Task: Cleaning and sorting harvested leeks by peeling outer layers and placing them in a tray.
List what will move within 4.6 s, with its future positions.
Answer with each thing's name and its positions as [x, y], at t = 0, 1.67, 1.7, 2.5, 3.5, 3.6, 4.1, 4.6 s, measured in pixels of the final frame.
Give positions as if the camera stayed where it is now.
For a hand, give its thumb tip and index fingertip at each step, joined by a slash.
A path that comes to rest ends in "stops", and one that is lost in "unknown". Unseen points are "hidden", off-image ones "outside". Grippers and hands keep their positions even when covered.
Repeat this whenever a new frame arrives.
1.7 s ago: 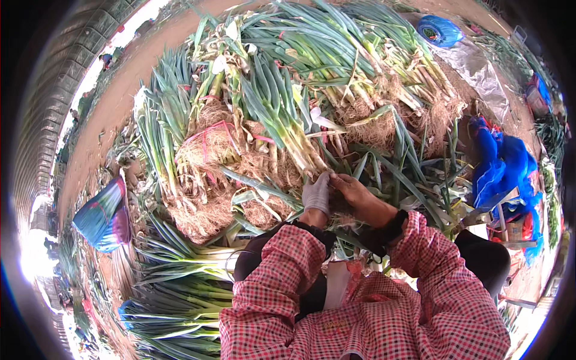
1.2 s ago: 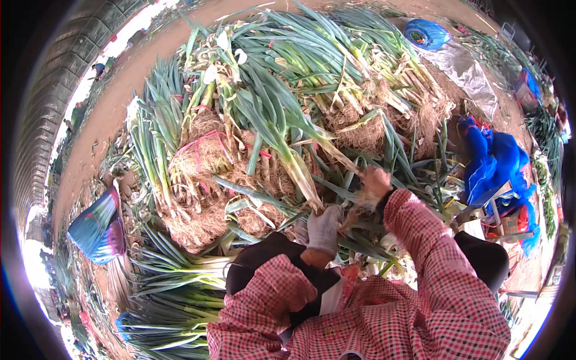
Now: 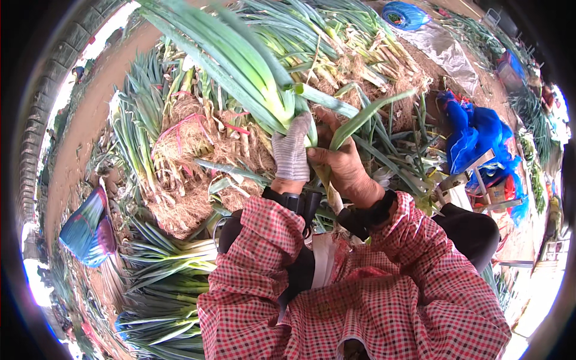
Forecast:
leek with long white stalk: [286, 121] [257, 98] [255, 99] [273, 80] [309, 77] [339, 65] [325, 84] [357, 79]
left hand: [302, 116]/[301, 108] [236, 112]/[267, 95] [238, 113]/[267, 97] [308, 117]/[318, 123] [329, 134]/[324, 135] [354, 152]/[350, 150] [375, 121]/[374, 123] [394, 148]/[384, 146]
right hand: [308, 152]/[314, 113] [286, 143]/[292, 124] [285, 141]/[295, 121] [315, 171]/[327, 150] [342, 174]/[344, 158] [363, 159]/[366, 144] [381, 176]/[387, 155] [378, 195]/[381, 178]

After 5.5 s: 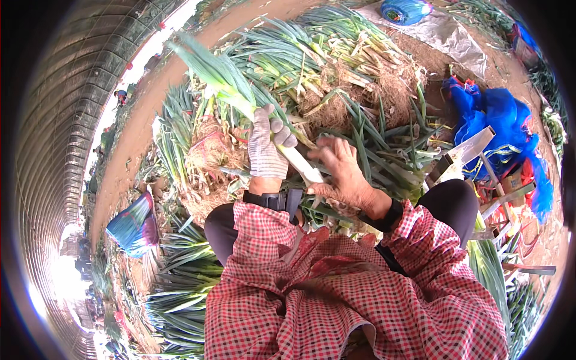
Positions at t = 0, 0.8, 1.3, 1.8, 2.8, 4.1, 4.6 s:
leek with long white stalk: [249, 110] [192, 148] [211, 137] [208, 148] [219, 151] [206, 173] [209, 171]
left hand: [254, 113]/[271, 108] [197, 138]/[202, 131] [241, 137]/[234, 130] [196, 143]/[198, 140] [229, 145]/[218, 145] [169, 174]/[191, 177] [182, 155]/[199, 161]
right hand: [306, 188]/[312, 147] [336, 159]/[328, 134] [303, 166]/[309, 158] [361, 115]/[362, 116] [329, 138]/[333, 132] [317, 161]/[322, 159] [314, 180]/[312, 164]

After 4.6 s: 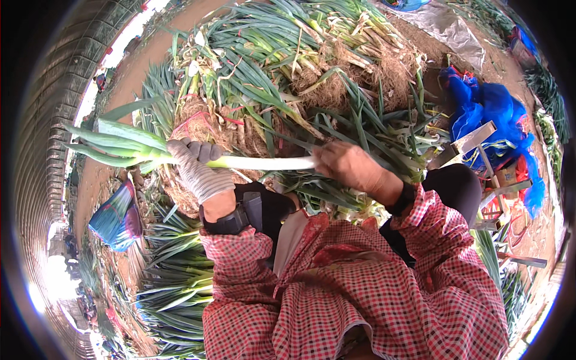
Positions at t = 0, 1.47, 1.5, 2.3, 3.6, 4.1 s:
leek with long white stalk: [198, 161] [174, 177] [174, 178] [156, 222] [233, 154] [235, 119]
left hand: [166, 143]/[186, 149] [139, 167]/[157, 186] [136, 171]/[153, 188] [119, 263]/[139, 240] [218, 135]/[230, 142] [232, 115]/[238, 109]
right hand: [317, 168]/[314, 150] [311, 175]/[309, 148] [311, 176]/[310, 147] [308, 175]/[309, 173] [358, 261]/[355, 219] [289, 162]/[297, 120]

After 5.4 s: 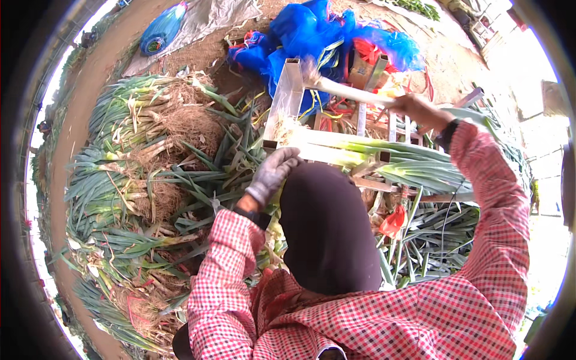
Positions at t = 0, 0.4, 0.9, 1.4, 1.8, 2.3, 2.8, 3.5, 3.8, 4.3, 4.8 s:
leek with long white stalk: [400, 104] [367, 125] [365, 133] [365, 128] [366, 129] [366, 138] [355, 143] [370, 141] [369, 150] [366, 142] [362, 150]
left hand: [294, 162]/[295, 153] [338, 159]/[338, 140] [302, 156]/[282, 139] [298, 128]/[293, 129] [298, 135]/[293, 134] [294, 161]/[286, 153] [293, 143]/[287, 146] [313, 140]/[304, 136] stops
right hand: [388, 111]/[388, 109] [344, 131]/[351, 127] [345, 138]/[351, 134] [351, 132]/[358, 131] [351, 134]/[359, 131] [349, 143]/[357, 137] [336, 146]/[345, 137] [394, 148]/[385, 125] [386, 157]/[384, 147] [375, 143]/[374, 141] [374, 150]/[370, 140]

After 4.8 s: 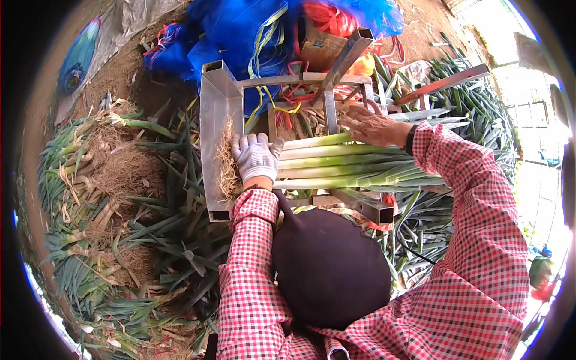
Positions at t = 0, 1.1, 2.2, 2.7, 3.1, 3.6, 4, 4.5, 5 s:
leek with brownish outer skin: hidden [149, 309] [149, 309] [149, 309] [160, 312] [109, 323] outside outside outside
heap of loose leek leaves: [180, 220] [180, 220] [219, 251] [242, 225] [244, 240] outside stops
left hand: [275, 140]/[262, 142] [263, 210]/[257, 189] [226, 322]/[215, 310] [256, 254]/[247, 267] [261, 249]/[244, 260] [127, 304]/[126, 287] [156, 359]/[146, 339] outside/[153, 358] outside
right hand: [349, 135]/[340, 122] [356, 107]/[346, 91] [217, 224]/[197, 188] [289, 260]/[288, 255] [210, 279]/[195, 267] [106, 276]/[94, 264] [220, 338]/[205, 324] outside [241, 204]/[230, 195]

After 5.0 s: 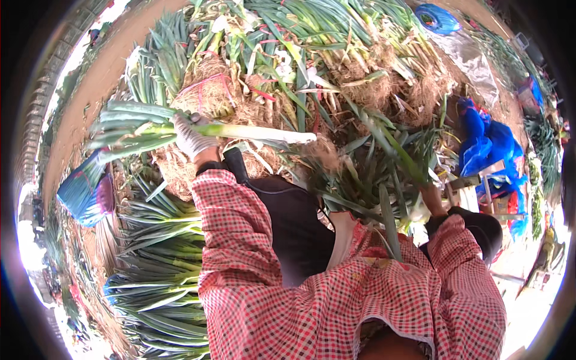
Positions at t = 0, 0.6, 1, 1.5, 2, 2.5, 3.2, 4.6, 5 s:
leek with brownish outer skin: [203, 130] [288, 107] [222, 126] [276, 115] [284, 101] [269, 105] [251, 111] [250, 94] [268, 91]
left hand: [178, 106]/[183, 111] [263, 78]/[279, 78] [178, 106]/[193, 103] [239, 92]/[255, 102] [234, 79]/[264, 84] [203, 91]/[244, 91] [204, 90]/[226, 91] [223, 87]/[226, 80] [235, 81]/[236, 79]
right hand: [412, 187]/[414, 178] [312, 97]/[314, 88] [399, 157]/[391, 144] [314, 140]/[312, 117] [332, 150]/[333, 132] [343, 138]/[341, 137] [389, 162]/[396, 139] [384, 143]/[394, 122] [356, 137]/[358, 128]

